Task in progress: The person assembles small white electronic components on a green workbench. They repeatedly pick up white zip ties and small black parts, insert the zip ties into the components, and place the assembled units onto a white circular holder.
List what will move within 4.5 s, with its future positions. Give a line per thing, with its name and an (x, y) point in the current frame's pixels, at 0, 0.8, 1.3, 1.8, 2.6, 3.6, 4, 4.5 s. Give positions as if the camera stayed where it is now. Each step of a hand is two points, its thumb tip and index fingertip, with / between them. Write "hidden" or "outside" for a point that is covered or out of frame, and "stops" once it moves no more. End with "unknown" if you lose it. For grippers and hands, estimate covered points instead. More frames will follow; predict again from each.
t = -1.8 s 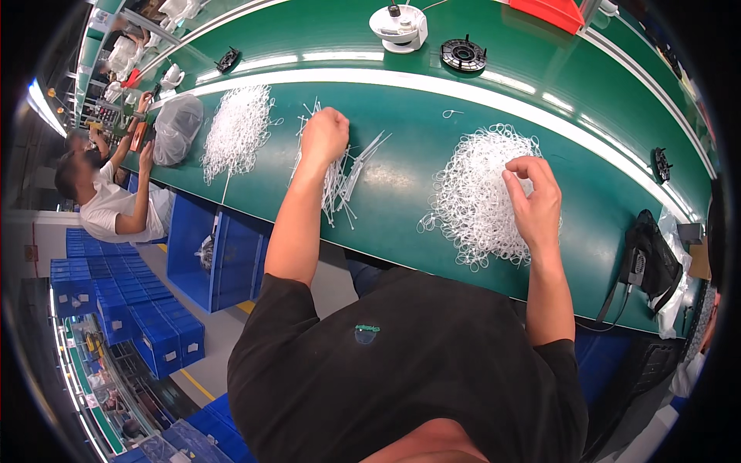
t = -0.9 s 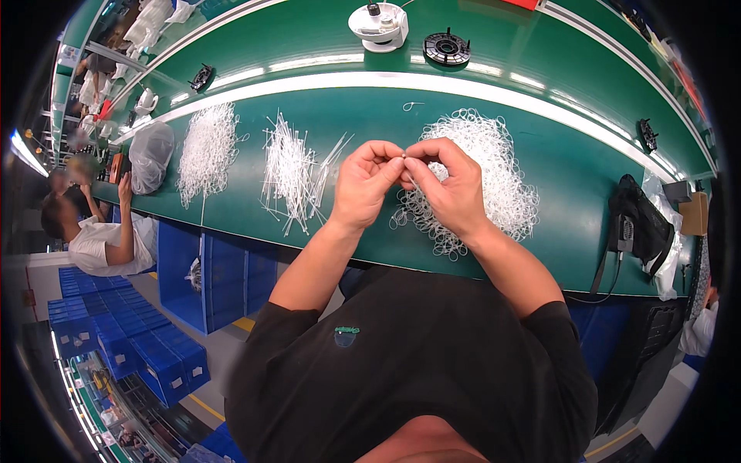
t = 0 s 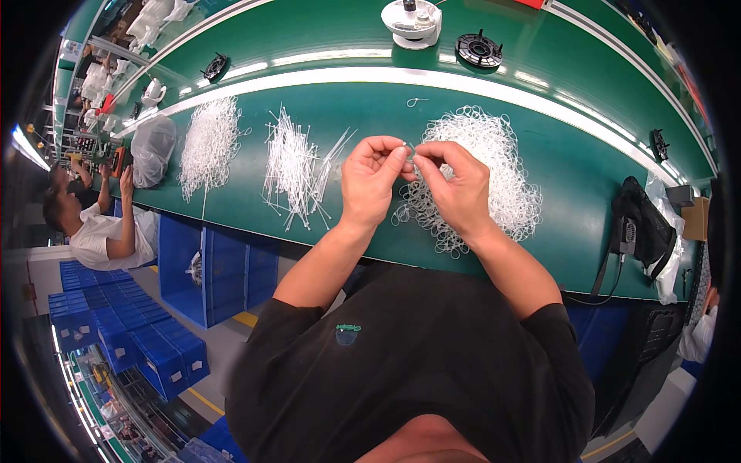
white zip tie: hidden hidden hidden (331, 124) (411, 146) hidden hidden hidden
left hand: (401, 149)/(402, 145) (413, 163)/(414, 158) (310, 125)/(303, 126) (323, 102)/(324, 108) (401, 143)/(402, 138) (336, 130)/(329, 128) (313, 134)/(308, 135) (321, 97)/(321, 97)
right hand: (421, 158)/(423, 153) (424, 161)/(428, 154) (453, 153)/(457, 146) (429, 156)/(434, 142) (422, 155)/(421, 150) (457, 155)/(460, 148) (457, 160)/(462, 151) (425, 155)/(430, 139)

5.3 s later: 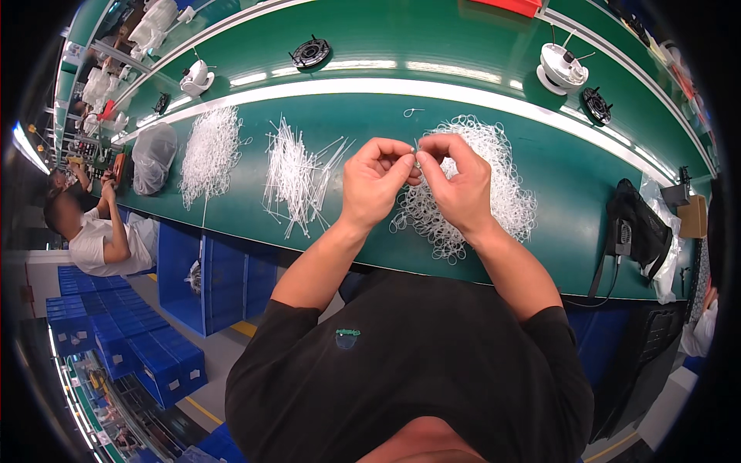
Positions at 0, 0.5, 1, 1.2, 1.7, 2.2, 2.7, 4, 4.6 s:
white zip tie: (416, 149) (412, 151) (422, 160) (422, 167) (453, 161) (462, 170) (481, 173) hidden (544, 125)
white round housing with wires: (562, 68) (562, 68) (562, 68) (562, 68) (562, 68) (607, 89) (605, 141) (595, 170) (603, 172)
left hand: (410, 155)/(408, 151) (408, 157)/(408, 152) (415, 165)/(415, 158) (419, 163)/(422, 151) (445, 171)/(447, 166) (454, 172)/(459, 163) (474, 171)/(479, 168) (541, 148)/(535, 147) (543, 119)/(540, 120)
right hand: (424, 155)/(426, 147) (421, 158)/(423, 152) (424, 162)/(432, 157) (429, 167)/(442, 158) (466, 162)/(476, 148) (599, 101)/(603, 92) (591, 157)/(592, 154) (583, 133)/(579, 132) (564, 121)/(559, 120)

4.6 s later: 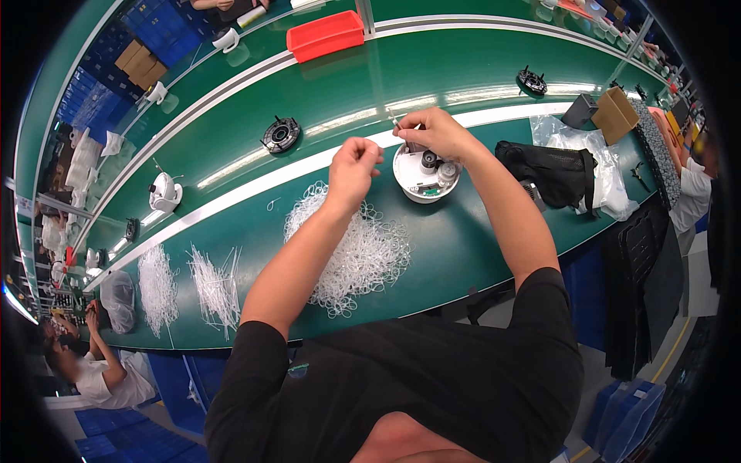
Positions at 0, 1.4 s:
white zip tie: (383, 150) (398, 136)
left hand: (378, 147)/(378, 148) (394, 142)/(393, 147)

